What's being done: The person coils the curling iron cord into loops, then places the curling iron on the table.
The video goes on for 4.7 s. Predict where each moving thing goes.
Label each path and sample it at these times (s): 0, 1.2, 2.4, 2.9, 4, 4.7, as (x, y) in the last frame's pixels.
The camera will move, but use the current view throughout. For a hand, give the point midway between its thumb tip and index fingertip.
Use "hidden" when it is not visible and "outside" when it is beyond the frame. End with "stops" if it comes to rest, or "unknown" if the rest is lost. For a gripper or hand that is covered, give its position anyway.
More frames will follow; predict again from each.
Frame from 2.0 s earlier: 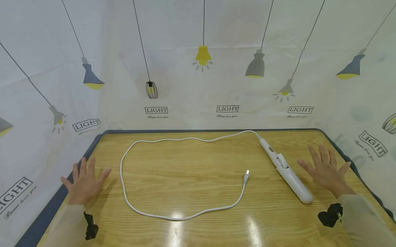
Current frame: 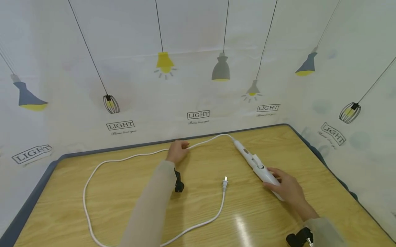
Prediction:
white curling iron with cord: (259, 168) (257, 157) (241, 140) (232, 171) (224, 174) (227, 153)
left hand: (190, 145) (192, 145) (202, 158) (193, 157) (182, 153) (184, 167)
right hand: (262, 173) (264, 163) (255, 147) (251, 170) (243, 169) (243, 154)

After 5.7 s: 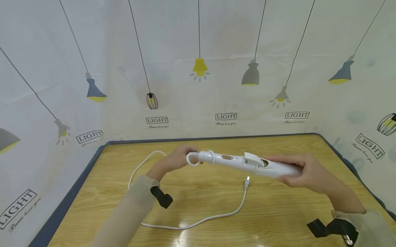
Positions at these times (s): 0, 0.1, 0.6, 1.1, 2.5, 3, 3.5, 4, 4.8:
white curling iron with cord: (251, 165) (250, 166) (242, 182) (241, 183) (252, 158) (250, 160) (252, 156) (250, 176) (242, 197)
left hand: (203, 158) (202, 158) (203, 157) (205, 156) (212, 163) (216, 170) (211, 169) (201, 164) (202, 155)
right hand: (269, 166) (269, 167) (264, 177) (258, 178) (268, 161) (266, 163) (270, 163) (270, 177) (261, 191)

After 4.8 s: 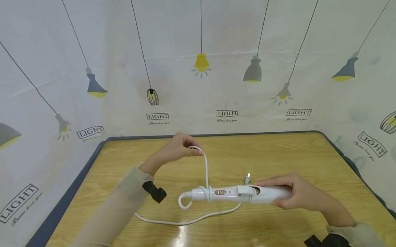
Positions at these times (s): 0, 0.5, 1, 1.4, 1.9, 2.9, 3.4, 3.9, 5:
white curling iron with cord: (243, 194) (240, 190) (241, 174) (247, 163) (240, 172) (233, 195) (234, 184) (243, 167) (249, 158)
left hand: (203, 152) (209, 153) (214, 161) (217, 166) (217, 151) (206, 149) (213, 156) (222, 172) (209, 164)
right hand: (262, 189) (257, 186) (257, 175) (262, 168) (256, 174) (253, 191) (251, 184) (258, 171) (268, 166)

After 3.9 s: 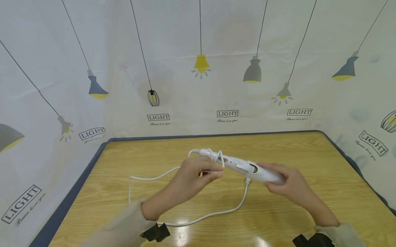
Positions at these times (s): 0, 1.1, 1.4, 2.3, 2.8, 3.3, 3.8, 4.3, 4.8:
white curling iron with cord: (243, 167) (249, 157) (249, 162) (239, 194) (235, 202) (234, 195) (236, 179) (240, 167) (239, 166)
left hand: (222, 171) (209, 164) (208, 162) (202, 161) (205, 156) (212, 162) (216, 173) (215, 177) (216, 178)
right hand: (258, 171) (268, 165) (269, 170) (262, 192) (256, 197) (254, 191) (252, 179) (256, 172) (256, 171)

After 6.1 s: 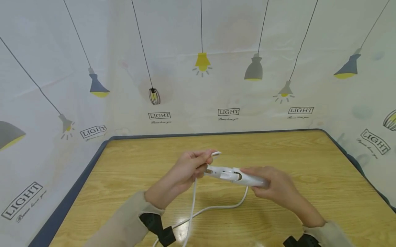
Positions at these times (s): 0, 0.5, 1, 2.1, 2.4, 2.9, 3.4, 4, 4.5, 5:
white curling iron with cord: (229, 175) (242, 156) (245, 156) (233, 197) (232, 197) (231, 181) (239, 160) (244, 157) (242, 165) (237, 178)
left hand: (214, 155) (212, 168) (208, 163) (205, 164) (204, 161) (209, 170) (212, 164) (212, 167) (206, 167) unknown
right hand: (246, 176) (260, 164) (263, 164) (254, 193) (253, 192) (250, 181) (257, 167) (262, 166) (262, 173) (259, 183)

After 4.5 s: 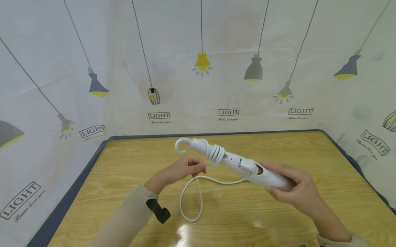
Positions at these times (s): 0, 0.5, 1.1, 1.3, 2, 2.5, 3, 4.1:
white curling iron with cord: (242, 165) (237, 178) (240, 194) (236, 203) (228, 184) (235, 163) (240, 158) (236, 194)
right hand: (262, 174) (259, 183) (262, 192) (259, 198) (248, 184) (253, 171) (256, 168) (257, 192)

